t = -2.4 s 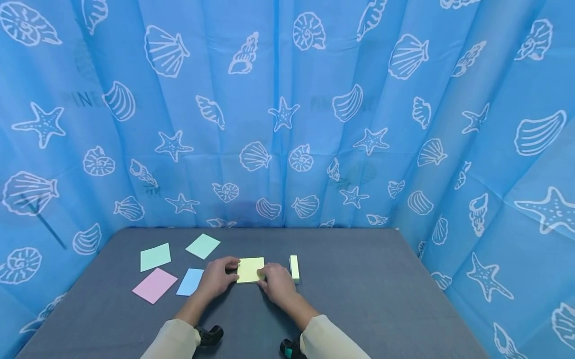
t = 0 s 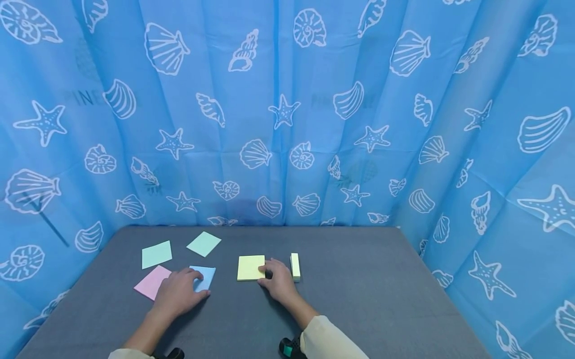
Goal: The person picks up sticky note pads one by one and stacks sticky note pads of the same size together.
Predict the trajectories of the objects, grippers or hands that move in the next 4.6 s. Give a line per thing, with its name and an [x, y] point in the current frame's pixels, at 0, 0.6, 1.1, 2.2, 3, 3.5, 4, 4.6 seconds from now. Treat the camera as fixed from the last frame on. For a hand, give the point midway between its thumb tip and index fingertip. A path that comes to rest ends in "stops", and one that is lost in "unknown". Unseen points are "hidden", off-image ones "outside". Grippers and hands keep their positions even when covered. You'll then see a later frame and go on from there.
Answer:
blue sticky note pad: [201, 278] [207, 271] [210, 269] [208, 270] [207, 269] [209, 268] [212, 261] [228, 266]
left hand: [211, 287] [215, 280] [218, 277] [215, 271] [206, 275] [208, 273] [208, 263] [219, 261]

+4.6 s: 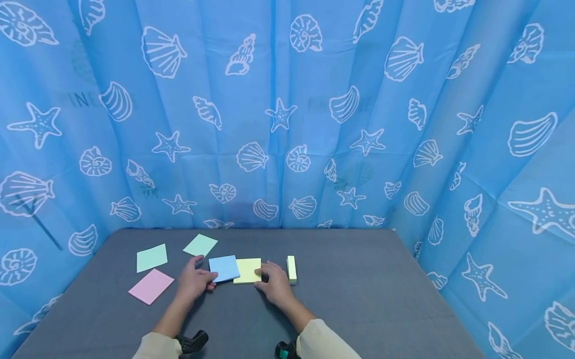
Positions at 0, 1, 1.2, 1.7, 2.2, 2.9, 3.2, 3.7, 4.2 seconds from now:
blue sticky note pad: [224, 268] [242, 269] [244, 269] stops
left hand: [215, 264] [236, 265] [239, 266] [242, 266] [242, 266] [237, 261] [228, 257] [215, 258] [214, 263]

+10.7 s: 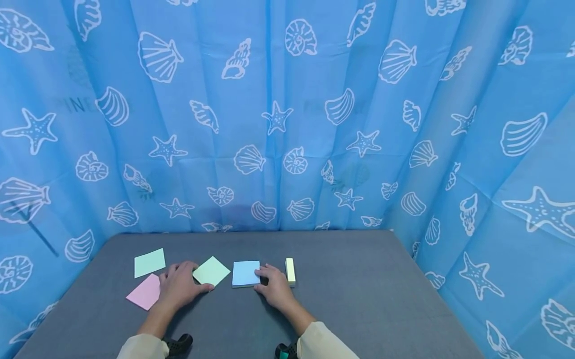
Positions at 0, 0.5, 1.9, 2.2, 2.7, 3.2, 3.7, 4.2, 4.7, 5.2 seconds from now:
green sticky note pad: [211, 272] [210, 271] [241, 271] [243, 271] stops
left hand: [210, 277] [203, 271] [236, 263] [239, 267] [243, 270] [244, 271] [242, 271] [229, 275] [202, 279] [172, 290]

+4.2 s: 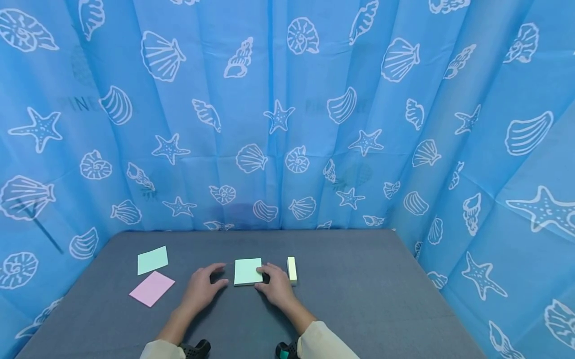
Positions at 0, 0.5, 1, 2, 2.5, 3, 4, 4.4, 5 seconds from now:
left hand: [231, 273] [204, 277] [174, 288] [170, 287] [166, 282] [166, 283] [164, 288] [159, 291] [159, 280]

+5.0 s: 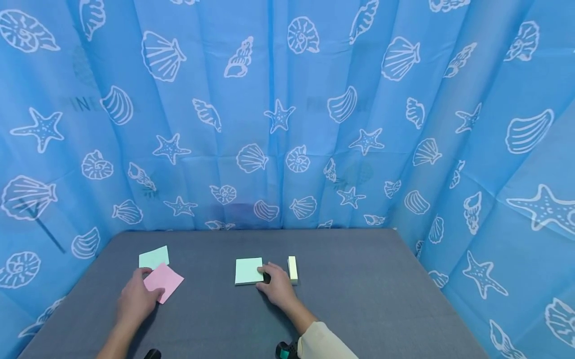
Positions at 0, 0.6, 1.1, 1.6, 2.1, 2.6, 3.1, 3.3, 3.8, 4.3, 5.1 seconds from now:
pink sticky note pad: [163, 283] [181, 273] [206, 268] [226, 267] [238, 269] [244, 270] [247, 270] stops
left hand: [160, 280] [173, 268] [197, 263] [219, 260] [233, 260] [240, 264] [245, 269] [247, 270] [248, 271] [247, 272] [245, 278]

